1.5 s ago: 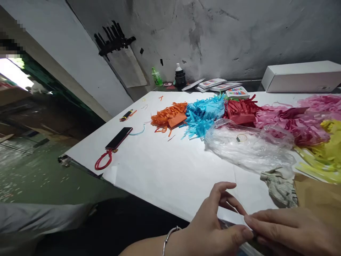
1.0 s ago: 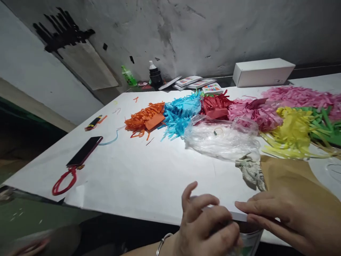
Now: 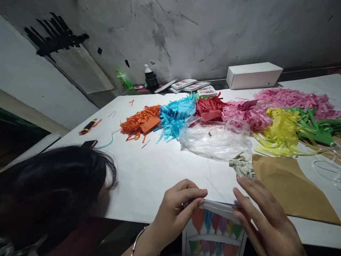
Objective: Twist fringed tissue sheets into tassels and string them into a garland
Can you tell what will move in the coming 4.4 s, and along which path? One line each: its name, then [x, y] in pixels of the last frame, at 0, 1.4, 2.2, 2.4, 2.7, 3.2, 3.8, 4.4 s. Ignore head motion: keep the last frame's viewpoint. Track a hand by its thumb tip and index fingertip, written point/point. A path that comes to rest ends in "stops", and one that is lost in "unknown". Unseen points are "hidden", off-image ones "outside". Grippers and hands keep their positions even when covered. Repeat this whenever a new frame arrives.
tassel bunting package: [214, 233] [220, 226] [203, 214] [205, 195] [208, 191] [191, 192] [185, 167] [185, 167]
brown paper envelope: [293, 186] [293, 186] [293, 186] [293, 186] [293, 186] [293, 186] [285, 181] [289, 187]
left hand: [199, 200]/[208, 196] [218, 196]/[219, 194] [201, 146]/[196, 153] [192, 133]/[189, 140] [192, 131]/[192, 131] [206, 146]/[201, 149] [248, 184]/[255, 177] [270, 183]/[258, 166]
right hand: [234, 217]/[229, 196] [247, 207]/[239, 194] [241, 172]/[230, 153] [217, 188]/[207, 177] [213, 182]/[204, 175] [220, 163]/[219, 153] [298, 204]/[292, 192] [314, 203]/[332, 193]

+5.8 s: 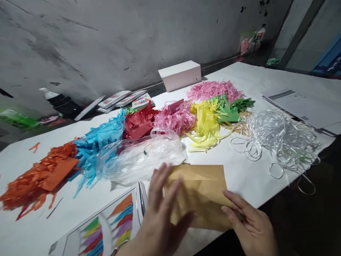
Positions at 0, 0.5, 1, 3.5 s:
tassel bunting package: [102, 228] [102, 228] [102, 228] outside
brown paper envelope: [198, 196] [203, 219] [204, 222] [201, 175]
left hand: [189, 203]/[183, 175] [204, 204]/[213, 202] [203, 200]/[210, 203] outside
right hand: [224, 209]/[222, 193] [219, 206]/[215, 200] [225, 202]/[215, 196] outside

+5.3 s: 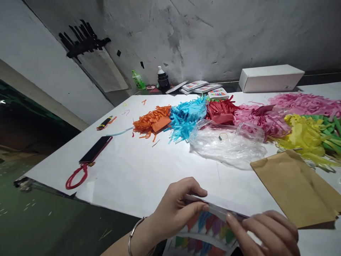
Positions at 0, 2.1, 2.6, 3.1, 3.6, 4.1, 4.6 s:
tassel bunting package: [205, 233] [205, 76] stops
stack of green fringed tissue: [330, 134] [330, 134] [330, 134] [335, 133] outside stops

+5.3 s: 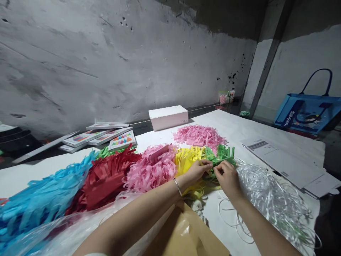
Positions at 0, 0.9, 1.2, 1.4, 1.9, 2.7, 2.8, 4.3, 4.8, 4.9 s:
green fringed tissue sheet: hidden hidden hidden hidden [241, 162] [230, 192] [223, 213] hidden outside outside
stack of green fringed tissue: [220, 158] [218, 158] [218, 158] [218, 159] [201, 136] [208, 150] [208, 150] [208, 150] [208, 150] hidden
left hand: [216, 165]/[214, 167] [211, 171]/[212, 171] [211, 171]/[215, 170] [211, 169]/[213, 172] [182, 126]/[181, 128] [227, 192]/[223, 170] [206, 198]/[213, 196] unknown
right hand: [212, 166]/[215, 164] [218, 165]/[215, 162] [214, 165]/[215, 162] [220, 162]/[221, 159] [265, 158]/[266, 157] [239, 178]/[235, 169] [235, 200]/[228, 193] unknown

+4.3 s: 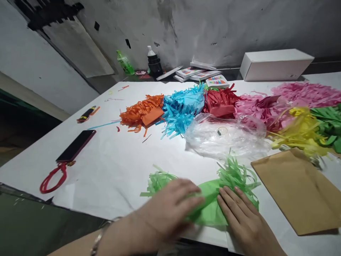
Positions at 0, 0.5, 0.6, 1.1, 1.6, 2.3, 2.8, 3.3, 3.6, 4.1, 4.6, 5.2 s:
green fringed tissue sheet: [209, 201] [203, 186] [203, 183] [207, 177] [209, 178] [206, 180] [209, 181] [208, 181] [207, 181] [205, 180] [209, 182] [206, 179]
left hand: [195, 219]/[205, 201] [204, 204]/[210, 201] [203, 199]/[208, 198] [201, 194]/[207, 192] [209, 197]/[206, 194] [196, 168]/[196, 173] [201, 178]/[201, 182] [196, 170]/[193, 177] [196, 170]/[192, 176] [199, 172]/[202, 177] [197, 170]/[195, 174] [203, 172]/[203, 177]
right hand: [232, 212]/[217, 199] [232, 207]/[215, 192] [240, 204]/[222, 188] [229, 201]/[213, 193] [234, 192]/[221, 188] [218, 184]/[210, 180] [223, 180]/[216, 176] [222, 168]/[222, 177] [220, 172]/[215, 173] [215, 175]/[210, 180] [226, 174]/[225, 183] [214, 174]/[211, 183]

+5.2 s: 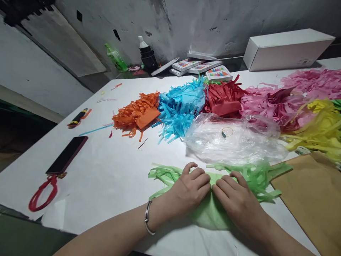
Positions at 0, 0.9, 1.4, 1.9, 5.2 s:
green fringed tissue sheet: [212, 193] [219, 193] [235, 189] [257, 205] [239, 195]
left hand: [207, 185]/[207, 189] [215, 185]/[209, 189] [217, 211]/[232, 199] [229, 206]/[236, 208] [242, 190]/[232, 187]
right hand: [221, 189]/[218, 197] [229, 191]/[221, 194] [262, 164]/[259, 162] unknown

